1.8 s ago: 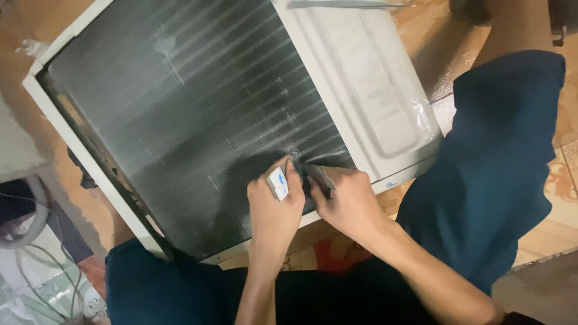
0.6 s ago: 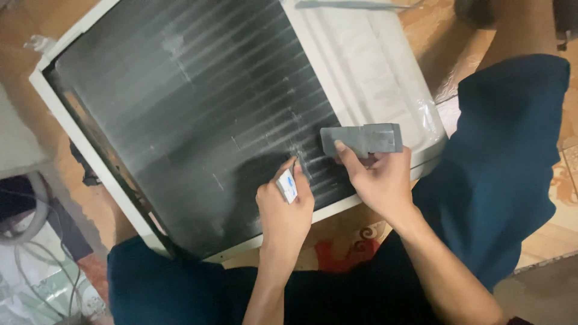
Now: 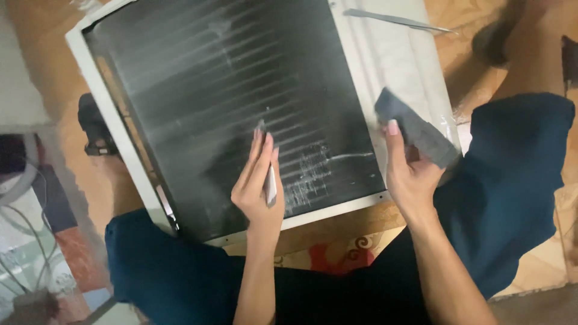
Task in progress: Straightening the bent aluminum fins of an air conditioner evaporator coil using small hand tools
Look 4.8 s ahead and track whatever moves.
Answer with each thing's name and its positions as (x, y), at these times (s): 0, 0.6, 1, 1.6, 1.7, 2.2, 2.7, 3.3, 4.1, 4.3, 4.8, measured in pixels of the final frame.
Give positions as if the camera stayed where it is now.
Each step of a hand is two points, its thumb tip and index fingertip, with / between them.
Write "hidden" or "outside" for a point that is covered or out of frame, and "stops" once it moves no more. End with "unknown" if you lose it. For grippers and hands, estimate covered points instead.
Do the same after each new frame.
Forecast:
flat metal blade with white label: (268, 167) (250, 303) stops
plain gray flat metal blade: (417, 128) outside stops
left hand: (275, 151)/(270, 135) (341, 197)/(288, 149) (334, 171)/(301, 131) (320, 120)/(287, 87) (321, 122)/(285, 86) (333, 149)/(285, 106) (307, 142)/(265, 110) (315, 187)/(293, 151) (317, 188)/(293, 151) (311, 191)/(292, 154) (309, 201)/(285, 157)
right hand: (389, 126)/(391, 116) (335, 209)/(375, 158) (333, 177)/(360, 134) (340, 122)/(353, 84) (337, 122)/(352, 83) (337, 140)/(349, 98) (311, 143)/(318, 99) (306, 199)/(323, 152) (307, 175)/(320, 136) (307, 172)/(319, 131) (304, 167)/(317, 126)

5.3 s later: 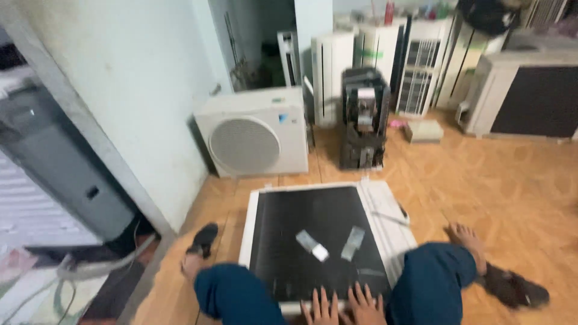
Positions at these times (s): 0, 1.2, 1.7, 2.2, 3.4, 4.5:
flat metal blade with white label: (312, 246) (312, 246) (312, 246) (312, 246) (309, 250) (332, 255)
plain gray flat metal blade: (352, 243) (352, 243) (352, 243) (352, 243) (351, 245) (392, 247)
right hand: (337, 306)/(349, 284) (381, 298)/(375, 267) (313, 299)/(298, 285) (349, 277)/(337, 255) (333, 264)/(343, 238) (391, 231)/(397, 231)

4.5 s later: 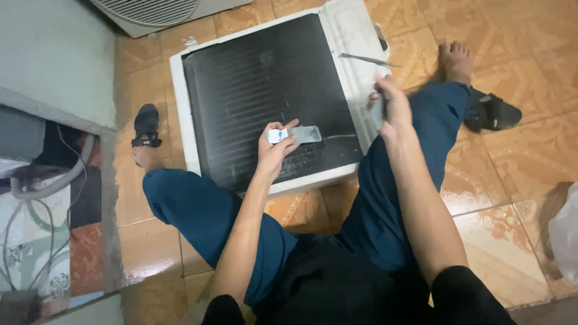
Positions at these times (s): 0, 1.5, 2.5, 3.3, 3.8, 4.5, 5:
flat metal blade with white label: (294, 135) (313, 140) (316, 134) (318, 131) (318, 132) (321, 132) (330, 126)
plain gray flat metal blade: (377, 101) (357, 119) (335, 113) (350, 113) (348, 114) (347, 115) (344, 116)
left hand: (296, 135)/(285, 129) (307, 146)/(300, 141) (314, 143)/(312, 133) (318, 146)/(313, 128) (318, 147)/(313, 129) (319, 146)/(315, 129) (326, 143)/(322, 123)
right hand: (377, 76)/(385, 74) (378, 85)/(358, 98) (341, 97)/(329, 109) (342, 110)/(352, 113) (340, 111)/(353, 112) (339, 113)/(351, 114) (337, 115)/(351, 117)

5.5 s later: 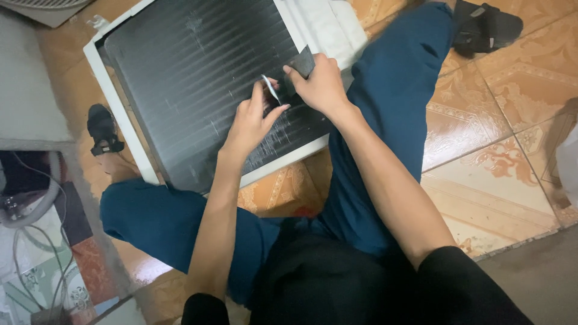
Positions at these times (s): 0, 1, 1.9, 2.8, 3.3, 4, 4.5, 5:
flat metal blade with white label: (272, 92) (262, 104) (266, 106) (261, 106) (258, 106) (259, 105) (256, 102) (257, 99)
plain gray flat metal blade: (299, 68) (291, 79) (288, 81) (290, 85) (295, 85) (286, 93) (288, 92) (291, 90)
left hand: (285, 109)/(275, 83) (283, 111)/(267, 90) (284, 115)/(268, 96) (280, 113)/(264, 91) stops
right hand: (288, 68)/(304, 69) (276, 85)/(294, 79) (274, 87)/(290, 82) (278, 87)/(287, 91) (284, 87)/(292, 94) (279, 96)/(290, 106) (280, 97)/(289, 103) (283, 99)/(287, 97)

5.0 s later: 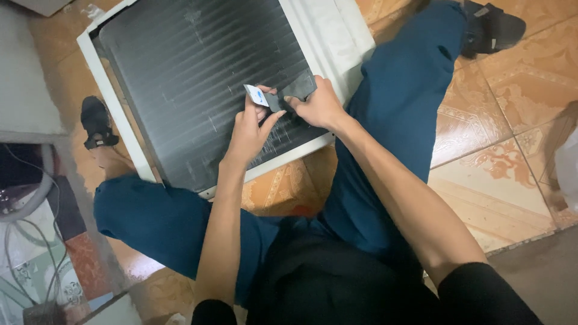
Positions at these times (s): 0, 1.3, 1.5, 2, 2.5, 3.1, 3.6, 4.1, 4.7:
plain gray flat metal blade: (298, 88) (299, 88) (300, 87) (330, 64) (309, 74) (298, 80) (299, 77) (297, 80) (288, 84)
right hand: (290, 98)/(293, 96) (292, 98)/(301, 98) (294, 98)/(299, 94) (313, 71)/(322, 60) (300, 77)/(305, 75) (289, 85)/(296, 86) (290, 79)/(297, 85) (288, 82)/(299, 90) (283, 88)/(296, 95)

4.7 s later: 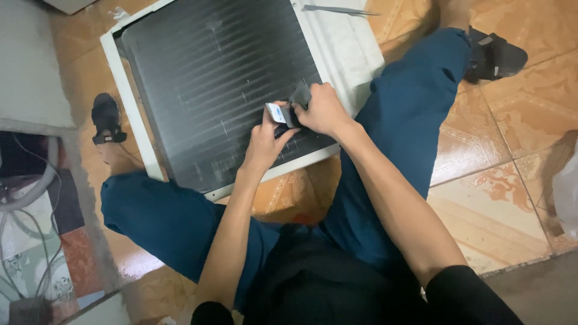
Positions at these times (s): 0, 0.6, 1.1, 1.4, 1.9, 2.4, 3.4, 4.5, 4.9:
plain gray flat metal blade: (300, 97) (305, 97) (309, 96) (318, 92) (313, 93) (311, 94) stops
right hand: (294, 100)/(306, 107) (296, 101)/(305, 109) (301, 106)/(303, 100) (312, 99)/(315, 100) (308, 99)/(315, 111) (305, 98)/(311, 109) (301, 102)/(306, 105) (302, 104)/(307, 103) (302, 108)/(307, 107)

